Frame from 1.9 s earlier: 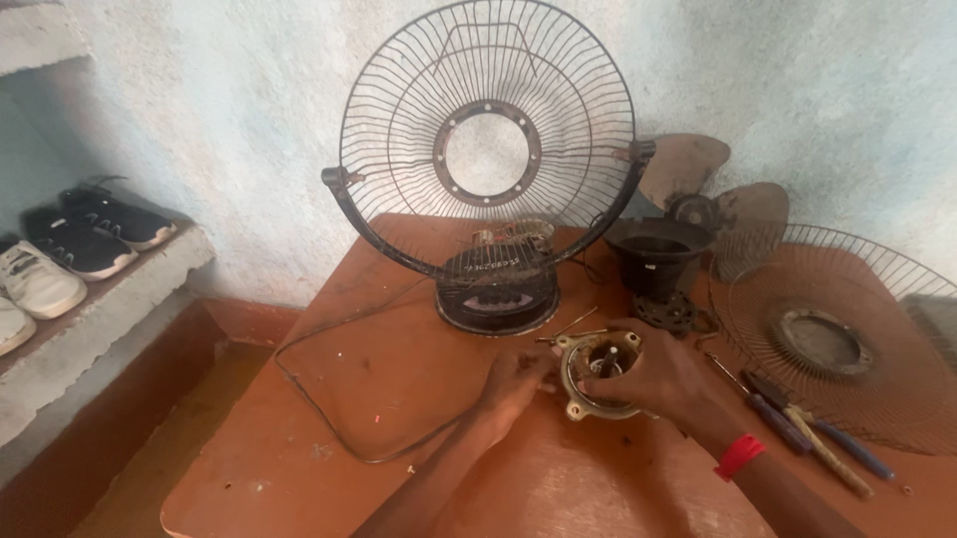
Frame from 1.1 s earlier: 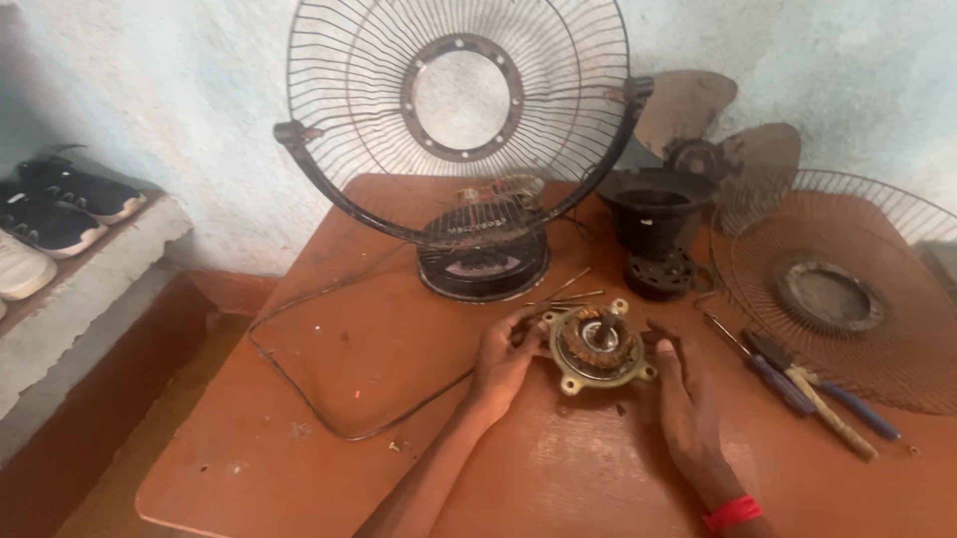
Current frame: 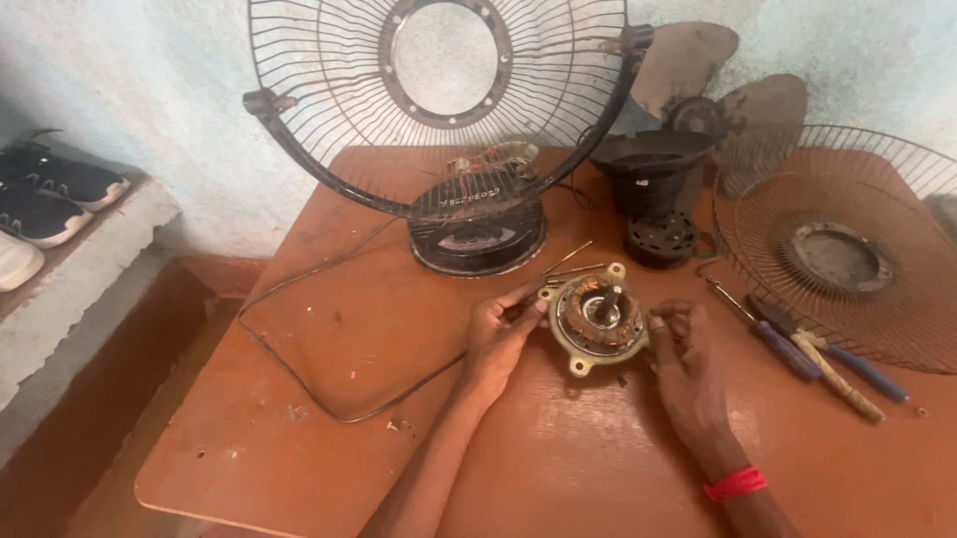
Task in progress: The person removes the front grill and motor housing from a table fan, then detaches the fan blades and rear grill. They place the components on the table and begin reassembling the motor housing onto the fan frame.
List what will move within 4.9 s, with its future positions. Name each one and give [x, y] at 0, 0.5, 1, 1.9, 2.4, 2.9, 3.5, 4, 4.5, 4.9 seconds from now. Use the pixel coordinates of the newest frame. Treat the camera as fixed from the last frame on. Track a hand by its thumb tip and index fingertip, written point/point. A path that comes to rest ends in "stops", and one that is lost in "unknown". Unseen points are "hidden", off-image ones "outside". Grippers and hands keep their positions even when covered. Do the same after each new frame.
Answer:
small thin piece of wire: [392, 426] [392, 426] [392, 426] [392, 426] [392, 426] [394, 431] [401, 421] [459, 372] [537, 315] [585, 276]
left hand: [548, 303]/[549, 280] [543, 301]/[545, 283] [544, 304]/[548, 283] [488, 301]/[497, 289] [392, 384]/[403, 361] [373, 453]/[378, 426] [384, 434]/[387, 419] [444, 378]/[449, 366] [531, 320]/[535, 311] [555, 277]/[563, 264]
right hand: [655, 322]/[655, 316] [655, 322]/[661, 310] [640, 332]/[644, 313] [664, 318]/[673, 302] [466, 384]/[463, 357] [384, 442]/[386, 409] [397, 430]/[400, 408] [453, 384]/[455, 359] [544, 331]/[547, 297] [621, 297]/[623, 269]

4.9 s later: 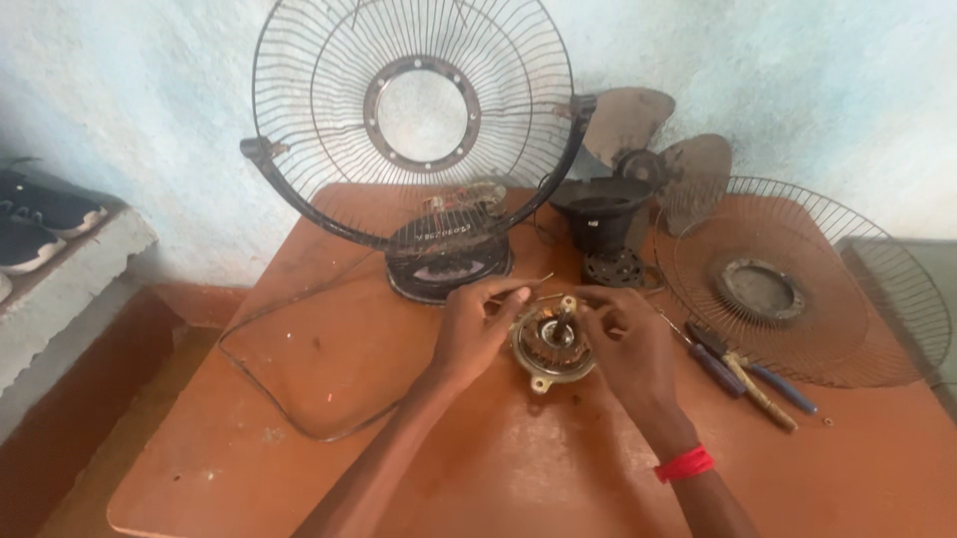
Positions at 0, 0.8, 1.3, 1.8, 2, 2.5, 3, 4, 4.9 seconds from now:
small thin piece of wire: [552, 296] hidden hidden hidden hidden hidden [635, 332] [634, 336] hidden
left hand: [524, 296]/[532, 285] [500, 302]/[509, 281] [490, 296]/[507, 284] [499, 302]/[519, 292] [501, 302]/[520, 292] [501, 299]/[523, 287] [501, 294]/[527, 285] [494, 293]/[520, 282] [499, 292]/[530, 303]
right hand: [581, 313]/[583, 289] [620, 329]/[625, 325] [616, 329]/[620, 329] [613, 341]/[619, 340] [612, 338]/[618, 338] [612, 330]/[616, 329] [617, 324]/[622, 323] [613, 325]/[618, 327] [612, 324]/[615, 327]

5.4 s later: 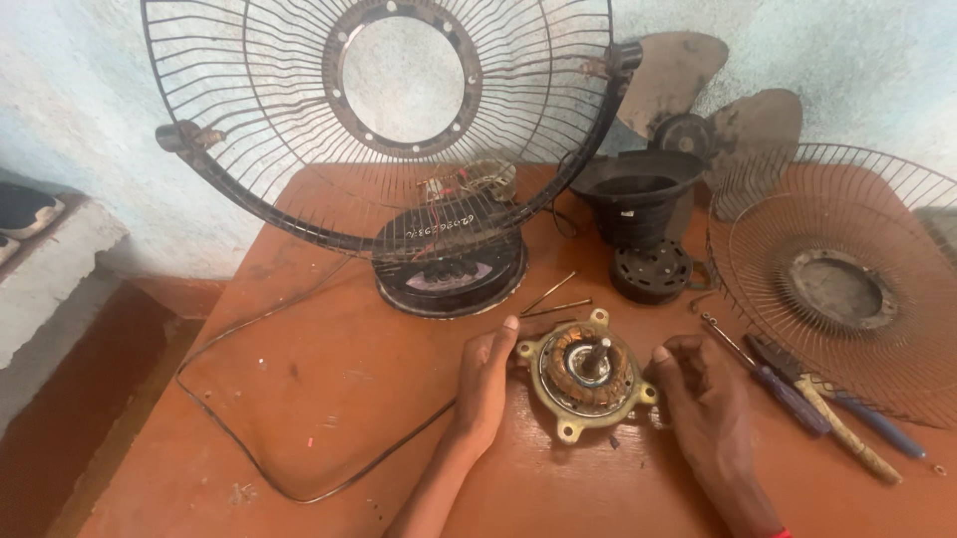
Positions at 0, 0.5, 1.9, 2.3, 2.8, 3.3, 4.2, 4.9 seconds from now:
left hand: [511, 321]/[548, 334] [519, 303]/[548, 295] [556, 304]/[590, 315] [554, 304]/[588, 311] [557, 311]/[590, 312] [553, 310]/[589, 313] [551, 308]/[591, 313] [548, 298]/[588, 305]
right hand: [660, 355]/[662, 355] [658, 333]/[663, 315] [642, 338]/[644, 326] [640, 343]/[641, 333] [636, 343]/[639, 332] [638, 341]/[638, 330] [639, 342]/[639, 330] [633, 332]/[633, 314]

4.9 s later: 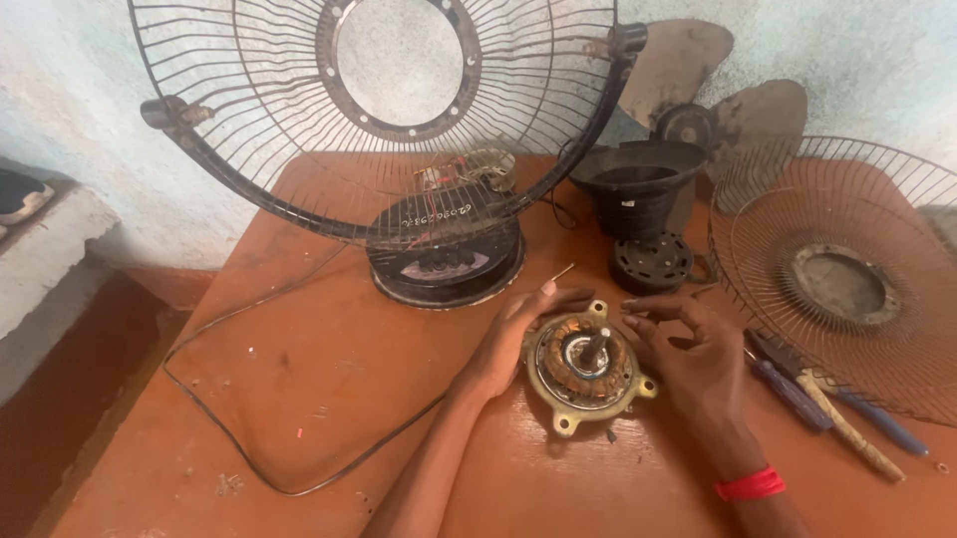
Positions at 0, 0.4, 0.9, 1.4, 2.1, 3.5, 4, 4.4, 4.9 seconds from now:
left hand: [549, 287]/[589, 295] [551, 281]/[589, 299] [553, 284]/[585, 305] [589, 304]/[577, 311] [596, 311]/[586, 306] [586, 306]/[587, 306] [589, 307]/[587, 305] [593, 312]/[589, 307] [593, 305]/[593, 289]
right hand: [635, 323]/[635, 305] [611, 307]/[611, 291] [620, 311]/[608, 303] [639, 302]/[632, 283] [692, 299]/[676, 278] [702, 344]/[697, 316] [677, 312]/[677, 303] [644, 315]/[626, 298] [619, 303]/[613, 283]

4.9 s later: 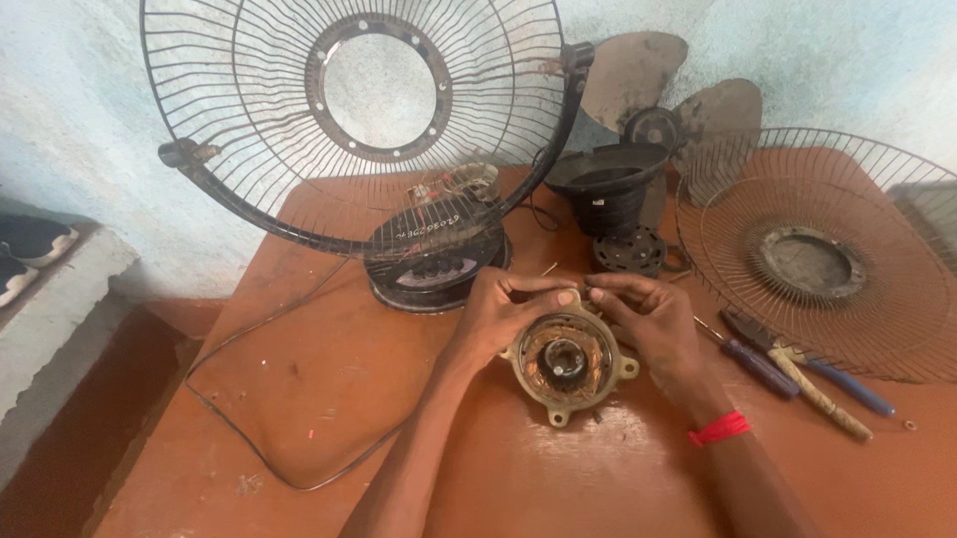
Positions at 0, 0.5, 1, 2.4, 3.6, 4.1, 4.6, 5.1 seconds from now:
fan motor with copper coils: [567, 359] [563, 361] [563, 360] [541, 354] [560, 354] [560, 351] [560, 349] [571, 350]
left hand: [571, 301]/[571, 287] [567, 305]/[567, 286] [569, 304]/[566, 286] [515, 310]/[524, 304] [544, 313]/[555, 297] [544, 304]/[554, 292] [544, 310]/[548, 294] [567, 309]/[568, 290]
right hand: [598, 298]/[592, 280] [582, 301]/[576, 288] [583, 303]/[578, 285] [542, 319]/[528, 302] [567, 317]/[564, 310] [563, 303]/[565, 311] [563, 303]/[556, 306] [588, 307]/[576, 300]

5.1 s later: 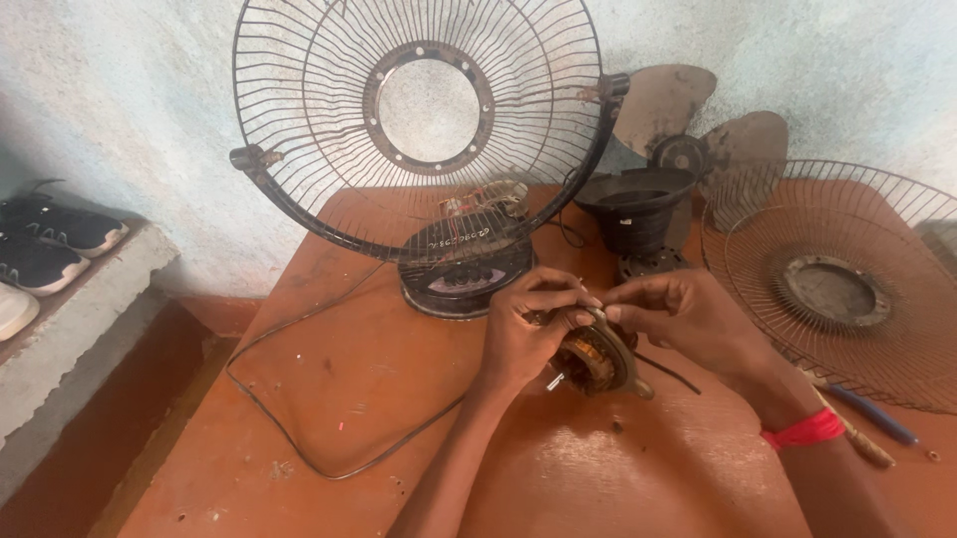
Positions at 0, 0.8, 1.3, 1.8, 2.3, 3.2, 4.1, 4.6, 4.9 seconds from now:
fan motor with copper coils: [597, 356] [594, 350] [588, 356] [589, 356] [588, 360] [592, 349] [580, 343] [513, 231] [471, 179]
left hand: [595, 316]/[596, 298] [595, 317]/[594, 300] [586, 320]/[587, 302] [588, 322]/[591, 299] [584, 313]/[587, 294] [594, 306]/[591, 295] [573, 283]/[569, 277] [500, 152]/[501, 149] outside
right hand: [615, 315]/[603, 308] [647, 319]/[644, 303] [603, 325]/[602, 305] [610, 325]/[610, 303] [606, 325]/[609, 298] [659, 327]/[669, 308] [566, 367]/[627, 284] [466, 266]/[543, 170] [420, 217]/[484, 131]

